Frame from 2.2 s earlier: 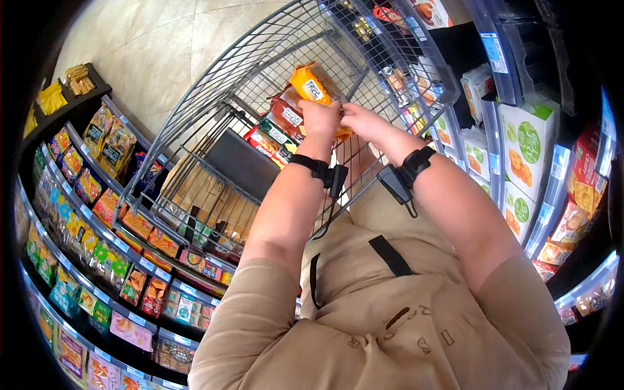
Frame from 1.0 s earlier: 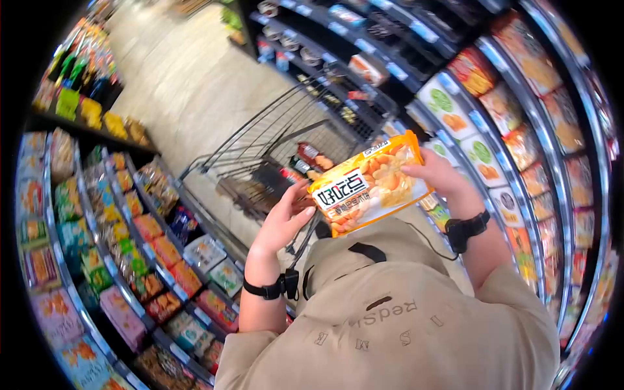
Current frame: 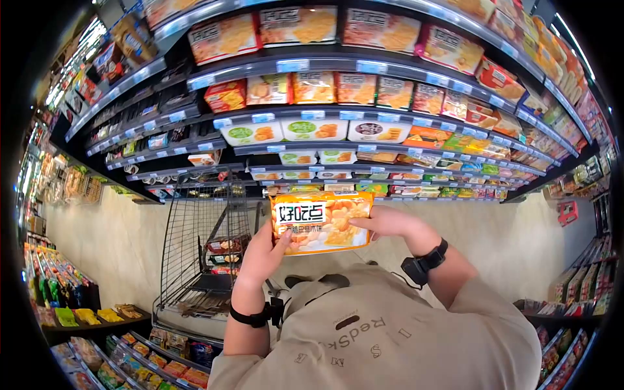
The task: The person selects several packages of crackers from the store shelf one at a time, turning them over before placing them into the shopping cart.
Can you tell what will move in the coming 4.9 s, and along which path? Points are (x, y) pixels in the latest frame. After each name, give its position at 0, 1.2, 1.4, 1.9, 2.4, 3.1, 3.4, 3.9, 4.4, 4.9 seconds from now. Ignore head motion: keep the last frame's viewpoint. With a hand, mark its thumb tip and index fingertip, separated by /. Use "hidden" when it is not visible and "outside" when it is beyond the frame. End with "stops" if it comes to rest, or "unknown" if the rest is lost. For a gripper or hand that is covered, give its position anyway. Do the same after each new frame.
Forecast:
orange cracker package: (323, 223) (455, 134) (462, 94) (449, 64) (448, 69) (454, 62) stops
left hand: (289, 231)/(283, 222) (452, 128)/(447, 119) (453, 86)/(451, 75) (435, 54)/(433, 47) (435, 56)/(430, 51) (447, 56)/(446, 32) (452, 56)/(452, 32) (460, 128)/(465, 107) (448, 192)/(453, 173) (367, 253)/(364, 230)
right hand: (350, 219)/(352, 222) (491, 164)/(489, 146) (497, 122)/(500, 104) (487, 83)/(491, 67) (484, 86)/(488, 70) (489, 76)/(492, 55) (496, 84)/(501, 62) (506, 192)/(502, 182) (500, 225)/(495, 216) (472, 210)/(466, 202)

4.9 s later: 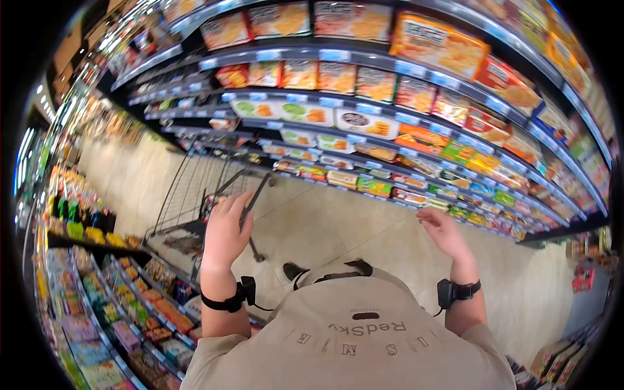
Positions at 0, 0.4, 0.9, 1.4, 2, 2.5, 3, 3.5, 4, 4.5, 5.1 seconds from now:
brown and white cracker package: (222, 200) (222, 200) (222, 200) (222, 200) (222, 200) (222, 200) (220, 198) (215, 192) (187, 190) (176, 206) (180, 200)
left hand: (248, 212)/(248, 192) (193, 246)/(187, 231) (161, 267)/(156, 256) (152, 265)/(150, 256) (161, 236)/(160, 229) (204, 204)/(208, 205) (224, 198)/(225, 205) (215, 193)/(215, 199) (177, 193)/(181, 191) (159, 228)/(161, 223) (165, 219)/(166, 212)
right hand: (423, 222)/(419, 211) (336, 209)/(331, 200) (232, 217)/(232, 211) (206, 222)/(205, 216) (191, 188)/(192, 188) (207, 183)/(209, 188) (217, 196)/(219, 199) (214, 182)/(220, 186) (185, 169)/(191, 175) (176, 181)/(181, 186) (186, 183)/(195, 181)

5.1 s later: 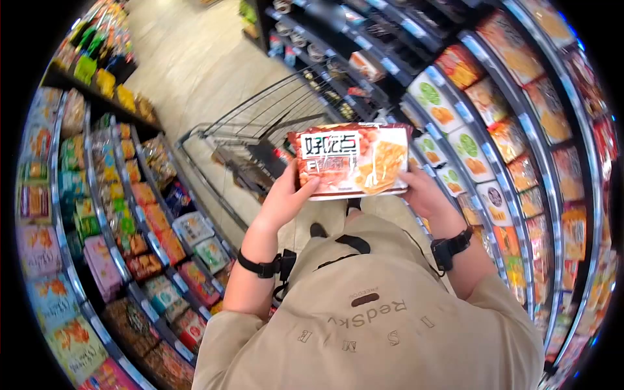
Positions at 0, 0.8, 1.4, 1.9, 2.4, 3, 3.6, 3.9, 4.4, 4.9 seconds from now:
brown and white cracker package: (352, 162) (479, 188) (563, 186) (562, 176) (563, 177) (566, 182) stops
left hand: (317, 178)/(309, 157) (470, 172)/(470, 150) (557, 171)/(563, 160) (561, 161)/(562, 152) (558, 160)/(561, 142) (562, 173)/(568, 161) (549, 167)/(558, 151) (502, 137)/(508, 121) (285, 141)/(280, 126) (221, 195)/(215, 184)
right hand: (401, 167)/(389, 157) (495, 218)/(488, 211) (566, 218)/(571, 211) (569, 204)/(573, 199) (566, 222)/(578, 211) (565, 232)/(575, 219) (564, 231)/(571, 219) (552, 208)/(554, 199) (480, 159)/(472, 145) (376, 134)/(361, 123)

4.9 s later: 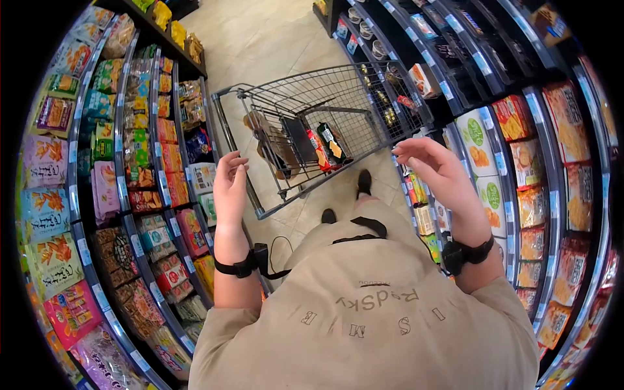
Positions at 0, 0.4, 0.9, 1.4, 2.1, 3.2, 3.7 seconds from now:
green and white cracker package: (332, 143) (332, 143) (332, 143) (335, 137) (340, 123) (412, 183) (495, 218)
left hand: (241, 163)/(238, 150) (264, 140)/(262, 130) (327, 142)/(324, 142) (343, 148)/(331, 150) (334, 135)/(324, 127) (369, 172)/(370, 153) (488, 196)/(488, 180)
right hand: (411, 160)/(400, 144) (380, 107)/(372, 104) (346, 143)/(343, 146) (344, 148)/(340, 152) (357, 118)/(358, 103) (452, 192)/(447, 179) (515, 245)/(509, 233)

